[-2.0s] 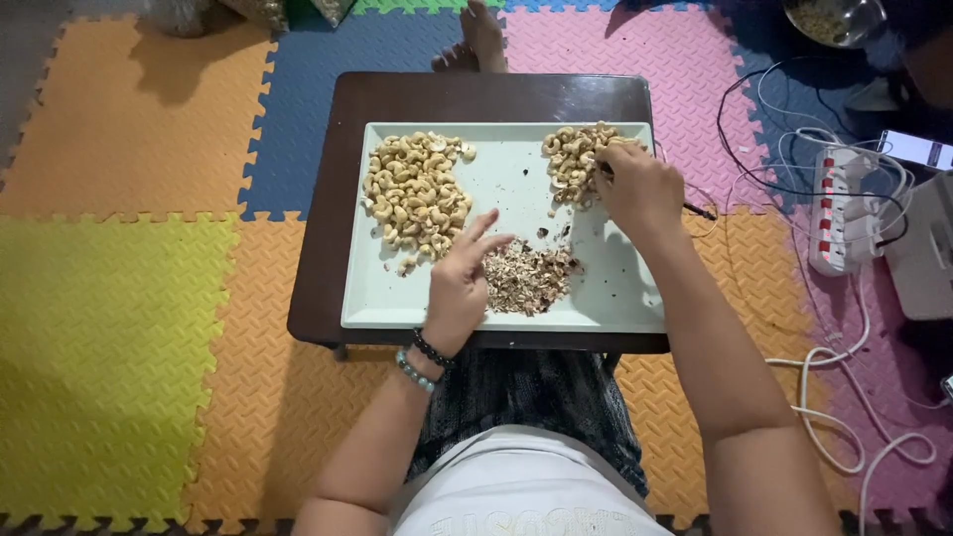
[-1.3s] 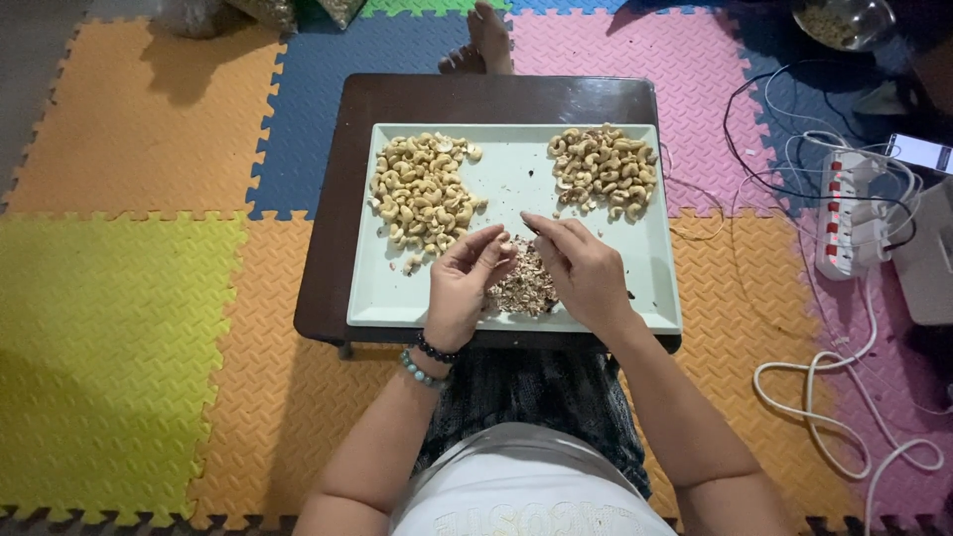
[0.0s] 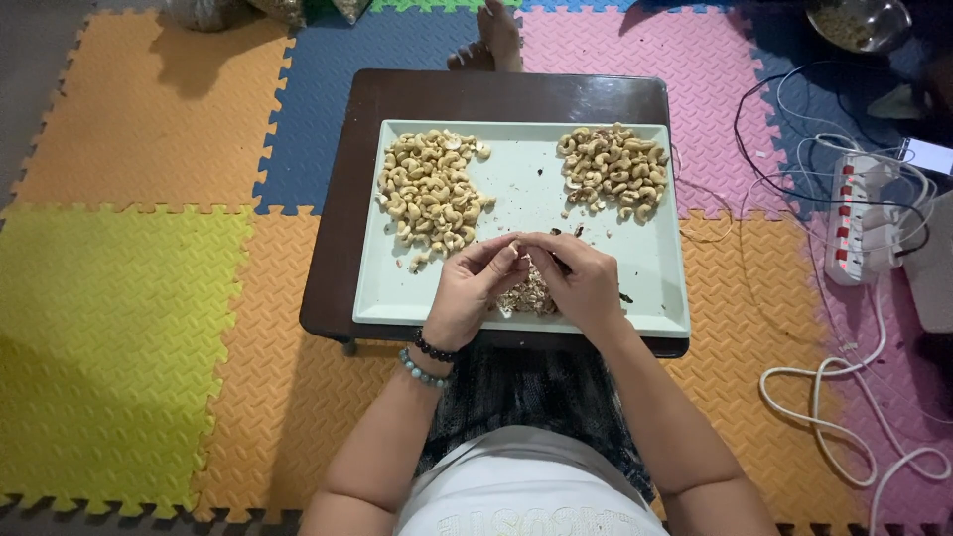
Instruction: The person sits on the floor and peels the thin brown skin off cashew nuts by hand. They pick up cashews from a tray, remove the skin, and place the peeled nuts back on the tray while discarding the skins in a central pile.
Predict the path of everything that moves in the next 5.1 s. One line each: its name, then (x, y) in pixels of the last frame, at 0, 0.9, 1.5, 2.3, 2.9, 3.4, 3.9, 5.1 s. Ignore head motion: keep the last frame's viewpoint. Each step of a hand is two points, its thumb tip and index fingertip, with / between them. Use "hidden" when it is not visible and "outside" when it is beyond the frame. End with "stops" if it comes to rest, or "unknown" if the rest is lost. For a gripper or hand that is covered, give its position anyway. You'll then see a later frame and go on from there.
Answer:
small black-handled knife: (573, 271) (566, 270) (572, 282) (575, 283) (581, 285) (586, 283) (583, 288) (639, 198)
left hand: (513, 248)/(517, 234) (521, 252)/(505, 228) (517, 261)/(503, 256) (517, 263)/(508, 259) (524, 269)/(520, 260) (527, 270)/(522, 261) (522, 270)/(505, 258) (470, 235)/(490, 219)
right hand: (531, 245)/(521, 238) (526, 250)/(520, 234) (525, 260)/(518, 240) (529, 261)/(522, 250) (535, 260)/(528, 250) (536, 258)/(532, 250) (532, 266)/(527, 257) (586, 192)/(570, 146)

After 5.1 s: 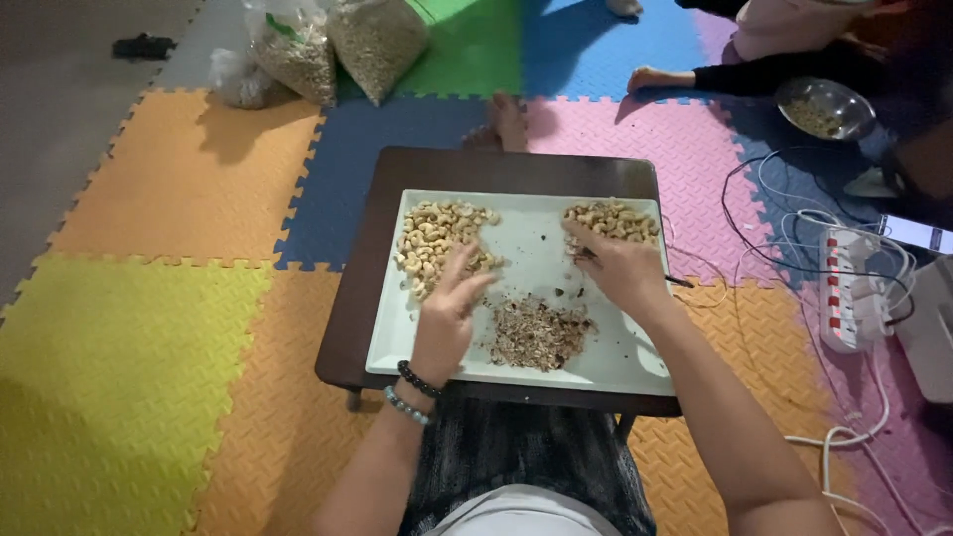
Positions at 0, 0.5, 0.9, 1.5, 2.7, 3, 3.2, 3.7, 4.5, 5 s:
small black-handled knife: (631, 266) (651, 281) (581, 312) (581, 319) (578, 333) stops
cashew nut: hidden (595, 255) (529, 300) (531, 308) (525, 302) (524, 304) (526, 304) (522, 302) stops
left hand: (478, 294)/(497, 281) (548, 334)/(569, 308) (524, 306)/(528, 280) (534, 311)/(532, 298) (522, 307)/(523, 286) (521, 305)/(523, 284) (522, 304)/(523, 285) (522, 307)/(521, 290) (524, 302)/(529, 300) (513, 303)/(518, 288)
right hand: (584, 259)/(569, 219) (598, 276)/(587, 237) (526, 308)/(533, 265) (531, 312)/(540, 274) (535, 312)/(528, 294) (533, 314)/(525, 295) (534, 310)/(525, 292) (532, 309)/(524, 295) (535, 312)/(519, 299) (538, 310)/(529, 292)

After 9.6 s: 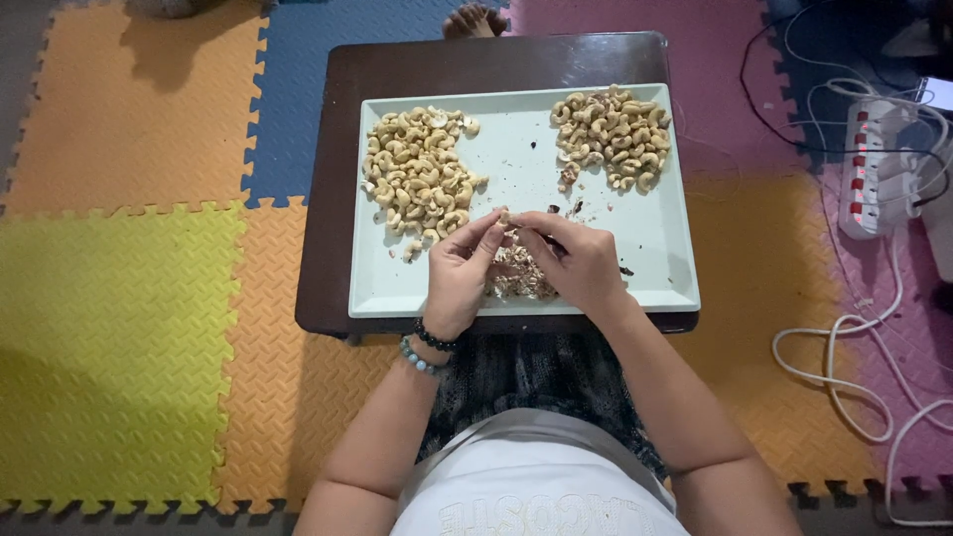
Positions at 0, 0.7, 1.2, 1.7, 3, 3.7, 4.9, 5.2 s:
left hand: (500, 227)/(501, 211) (499, 226)/(498, 210) (506, 230)/(504, 216) (510, 232)/(504, 214) (516, 233)/(506, 226) (514, 233)/(504, 220) (517, 234)/(510, 217) (521, 240)/(514, 221)

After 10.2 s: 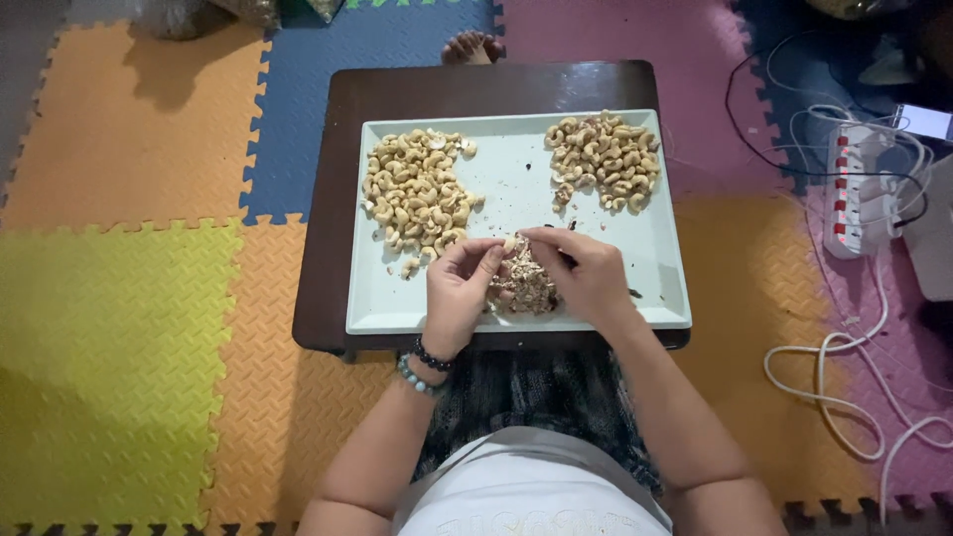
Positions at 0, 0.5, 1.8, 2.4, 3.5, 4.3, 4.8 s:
small black-handled knife: (578, 266) (625, 190) (648, 233) (613, 183) (566, 275) stops
cashew nut: (508, 244) (466, 237) (466, 237) hidden hidden hidden hidden
cashew nut: hidden hidden hidden (562, 178) (502, 251) stops
left hand: (500, 248)/(501, 243) (454, 233)/(470, 215) (453, 229)/(456, 217) (463, 221)/(473, 199) (504, 253)/(502, 237) (509, 262)/(504, 241) (510, 263)/(503, 239)
right hand: (532, 241)/(522, 232) (585, 192)/(552, 151) (590, 221)/(589, 181) (559, 184)/(545, 141) (517, 258)/(507, 245) stops

